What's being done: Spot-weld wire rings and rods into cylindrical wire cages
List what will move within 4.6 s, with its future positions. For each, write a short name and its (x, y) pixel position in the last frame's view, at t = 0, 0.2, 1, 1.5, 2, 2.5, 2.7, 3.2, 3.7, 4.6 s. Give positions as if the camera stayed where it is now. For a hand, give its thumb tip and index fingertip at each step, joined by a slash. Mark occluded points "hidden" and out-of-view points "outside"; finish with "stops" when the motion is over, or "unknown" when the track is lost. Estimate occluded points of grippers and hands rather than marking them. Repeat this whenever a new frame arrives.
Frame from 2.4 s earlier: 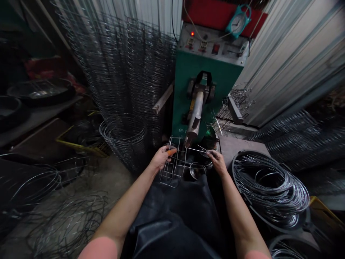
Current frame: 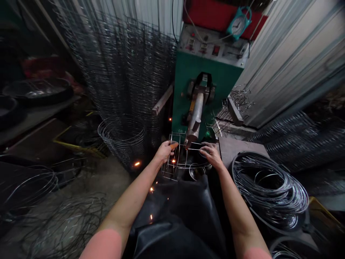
curved wire cage: (175, 156) (171, 161) (175, 194) (179, 184) (175, 178) (178, 170) (179, 168) (178, 165) (179, 164) (177, 159)
pair of bent wire hoops: (196, 147) (193, 157) (215, 173) (208, 176) (199, 170) (197, 164) (196, 161) (197, 159) (197, 159) (196, 152)
left hand: (180, 144)/(177, 144) (175, 154)/(173, 153) (154, 176)/(168, 181) (181, 191)/(172, 174) (174, 177)/(169, 165) (180, 163)/(173, 158) (180, 160)/(174, 156) (179, 155)/(173, 153) (180, 153)/(174, 152) (178, 151)/(172, 149)
right hand: (200, 150)/(199, 151) (200, 162)/(198, 162) (194, 224)/(189, 219) (185, 189)/(182, 190) (203, 166)/(203, 162) (196, 156)/(196, 158) (196, 154)/(196, 155) (193, 149)/(194, 151) (193, 149)/(194, 148) (195, 151)/(197, 153)

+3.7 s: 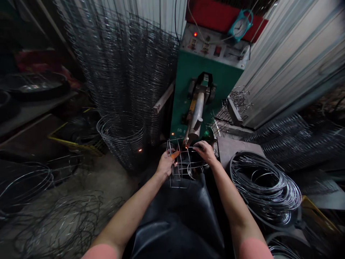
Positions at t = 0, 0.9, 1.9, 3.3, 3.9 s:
curved wire cage: (180, 163) (177, 157) (171, 163) (173, 228) (179, 218)
pair of bent wire hoops: (197, 158) (196, 151) (192, 157) (183, 155) (185, 150)
left hand: (181, 151)/(174, 150) (179, 150)/(173, 147) (171, 156)/(170, 152) (176, 160)/(179, 149) (178, 152)/(183, 149)
right hand: (193, 148)/(194, 147) (195, 150)/(197, 152) (196, 163)/(196, 158) (198, 160)/(195, 151) (197, 154)/(192, 148)

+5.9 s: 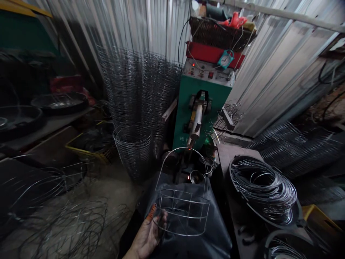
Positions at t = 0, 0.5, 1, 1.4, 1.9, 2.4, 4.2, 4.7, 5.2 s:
curved wire cage: (182, 211) (161, 209) (166, 187) (168, 184) (171, 177) (171, 170) hidden hidden (171, 188)
pair of bent wire hoops: (183, 153) (176, 156) (188, 165) (189, 165) (188, 159) (188, 154) hidden hidden (193, 171)
left hand: (158, 208)/(161, 208) (147, 213)/(145, 214) (167, 196)/(160, 193) (169, 192)/(163, 190) (171, 181)/(165, 180) (174, 169)/(168, 170) unknown

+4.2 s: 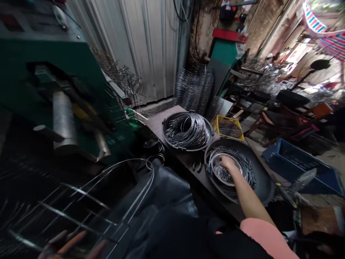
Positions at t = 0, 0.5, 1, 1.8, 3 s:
curved wire cage: hidden hidden (102, 221) (83, 229) (78, 209)
pair of bent wire hoops: hidden hidden (122, 174) (106, 178) (98, 168)

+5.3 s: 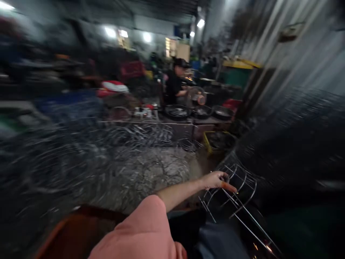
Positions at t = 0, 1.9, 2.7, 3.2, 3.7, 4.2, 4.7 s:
curved wire cage: hidden (260, 155) outside outside outside outside outside
left hand: (236, 192)/(227, 186) (250, 152)/(244, 153) (271, 219)/(264, 219) outside outside outside outside/(283, 258)

